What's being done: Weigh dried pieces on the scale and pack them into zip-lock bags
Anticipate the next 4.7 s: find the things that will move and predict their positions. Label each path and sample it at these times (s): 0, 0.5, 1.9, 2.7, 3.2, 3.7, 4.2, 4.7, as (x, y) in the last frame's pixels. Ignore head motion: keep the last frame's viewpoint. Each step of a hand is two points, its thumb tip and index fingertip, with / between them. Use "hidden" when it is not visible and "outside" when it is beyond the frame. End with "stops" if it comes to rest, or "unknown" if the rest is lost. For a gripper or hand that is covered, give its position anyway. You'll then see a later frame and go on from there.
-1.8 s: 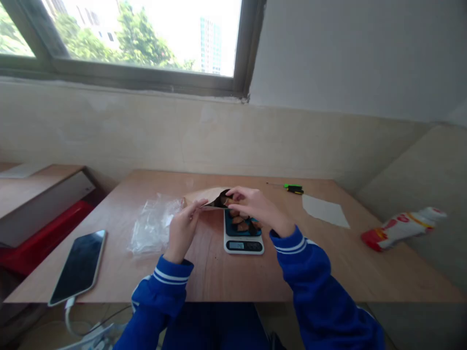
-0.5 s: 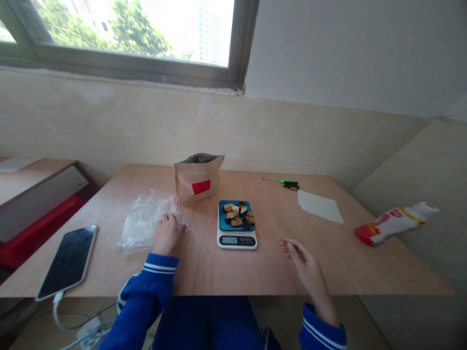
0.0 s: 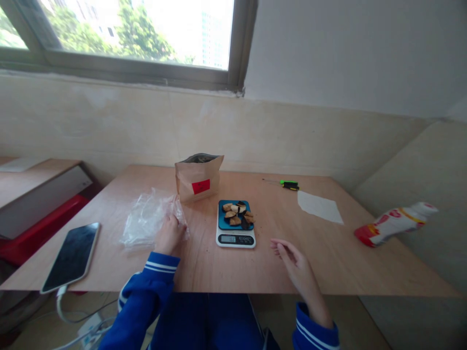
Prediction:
clear zip-lock bag with red seal: (174, 215) (182, 222) (170, 248) (171, 242) (174, 245) (183, 249) (189, 247) (186, 239)
dark flat dried piece: hidden (245, 224) hidden (243, 219) (279, 231) (274, 242) (250, 227) hidden
left hand: (183, 225)/(179, 223) (184, 224)/(181, 228) (177, 245)/(176, 245) (178, 245)/(177, 246) (173, 250)/(174, 253) (165, 250)/(166, 254) (170, 245)/(170, 246) (169, 244)/(169, 246)
right hand: (278, 244)/(270, 242) (255, 232)/(253, 230) (235, 225)/(237, 215) (235, 213)/(234, 213) (283, 238)/(284, 237) (281, 238)/(277, 237) (258, 225)/(256, 224) (238, 221)/(234, 218)

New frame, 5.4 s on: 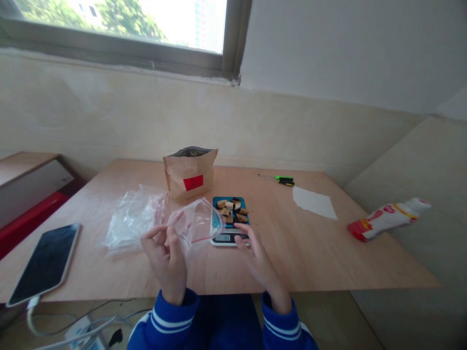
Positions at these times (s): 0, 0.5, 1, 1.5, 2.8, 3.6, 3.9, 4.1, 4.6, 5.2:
clear zip-lock bag with red seal: (195, 226) (198, 214) (201, 222) (203, 224) (198, 226) (197, 227) stops
bunch of brown dried pieces: (239, 219) (240, 218) (242, 218) (235, 204) (198, 230) (199, 233) (200, 232) (202, 233) hidden hidden
dark curved dried piece: hidden hidden hidden hidden (227, 198) (195, 219) (196, 219) stops
brown oval dried piece: hidden hidden hidden hidden (221, 203) (221, 203) (221, 203) (221, 203) (221, 203) (225, 194)
left hand: (173, 228)/(166, 230) (182, 217)/(179, 217) (186, 224)/(182, 225) (188, 226)/(185, 227) (180, 224)/(178, 228) (178, 229)/(176, 229) (179, 228)/(177, 231) (181, 227)/(179, 230) (176, 228)/(174, 232) (176, 227)/(174, 233)
right hand: (237, 237)/(235, 227) (238, 223)/(242, 205) (239, 222)/(240, 211) (228, 209)/(230, 196) (228, 206)/(229, 199) (230, 208)/(227, 200) (233, 203)/(231, 200) (230, 201)/(230, 197) (225, 197)/(217, 194) (223, 201)/(223, 192)

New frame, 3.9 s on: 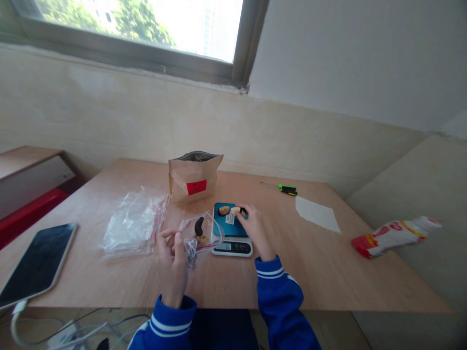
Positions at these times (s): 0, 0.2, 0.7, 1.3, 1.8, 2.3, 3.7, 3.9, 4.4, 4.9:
clear zip-lock bag with red seal: (201, 235) (202, 236) (200, 237) (200, 239) (207, 254) (234, 255) (221, 269) (219, 263) (222, 267) (221, 277)
left hand: (181, 234)/(178, 238) (182, 234)/(180, 237) (177, 235)/(174, 239) (178, 233)/(174, 239) (192, 233)/(189, 238) (188, 242)/(209, 240) (186, 247)/(185, 251) (187, 251)/(191, 249) (181, 252)/(183, 253) (179, 257)/(181, 261)
right hand: (236, 211)/(234, 207) (233, 208)/(233, 204) (229, 205)/(221, 201) (226, 208)/(227, 199) (230, 232)/(221, 220) (267, 237)/(261, 237) (256, 246)/(251, 248) (247, 248)/(241, 241) (259, 252)/(250, 257) (259, 254)/(251, 261)

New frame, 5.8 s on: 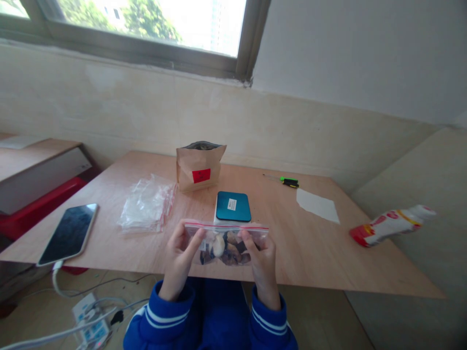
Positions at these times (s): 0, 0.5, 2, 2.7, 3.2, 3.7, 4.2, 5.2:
clear zip-lock bag with red seal: (223, 244) (223, 246) (222, 246) (221, 247) (220, 239) (207, 232) (201, 236) (265, 217)
left hand: (202, 229)/(200, 233) (201, 229)/(198, 230) (216, 239)/(218, 238) (216, 240)/(219, 240) (214, 226)/(221, 225) (192, 217)/(195, 221) (179, 215)/(191, 215) (156, 216)/(168, 210)
right hand: (241, 230)/(240, 233) (240, 230)/(239, 231) (235, 231)/(233, 238) (230, 232)/(226, 243) (222, 222)/(221, 227) (224, 220)/(219, 224) (229, 227)/(224, 230) (279, 200)/(282, 198)

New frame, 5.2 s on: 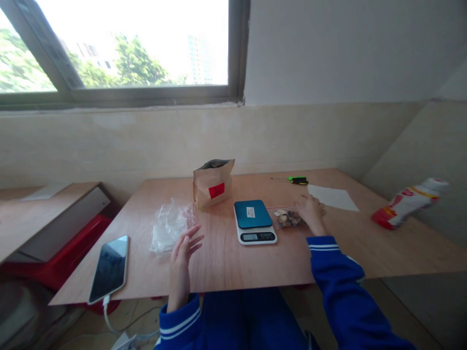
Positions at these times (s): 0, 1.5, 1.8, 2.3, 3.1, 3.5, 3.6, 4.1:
brown paper pouch with red label: (213, 184) (214, 192) (216, 192) (228, 191) (224, 199) (225, 200) (224, 199) (227, 195)
clear zip-lock bag with red seal: (287, 218) hidden hidden (300, 212) stops
brown dried slice: hidden hidden hidden (258, 187) (255, 202) (253, 210) stops
left hand: (189, 236)/(197, 229) (204, 234)/(211, 236) (208, 228)/(203, 220) (216, 199)/(217, 189) (218, 211)/(221, 201) (218, 211)/(221, 200) (217, 210)/(220, 199) (214, 205)/(216, 196)
right hand: (294, 200)/(297, 197) (220, 178)/(219, 178) (224, 182)/(221, 183) (261, 187)/(259, 185) (235, 204)/(226, 199) (238, 205)/(230, 199) (241, 205)/(235, 198) (257, 191)/(258, 185)

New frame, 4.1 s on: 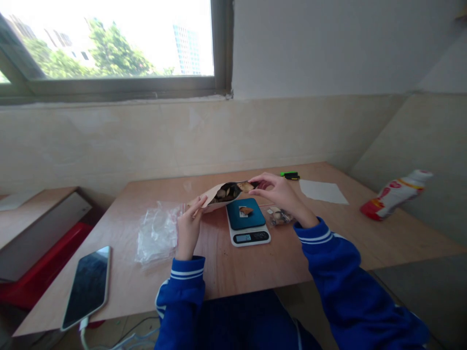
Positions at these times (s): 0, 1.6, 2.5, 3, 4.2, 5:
dark-edged dried slice: (252, 185) (252, 216) stops
left hand: (204, 207)/(205, 197) (205, 209)/(207, 199) (208, 216)/(212, 204) (206, 214)/(208, 203) (197, 200)/(200, 197) (199, 201)/(201, 198)
right hand: (249, 192)/(249, 184) (239, 189)/(231, 192) unknown

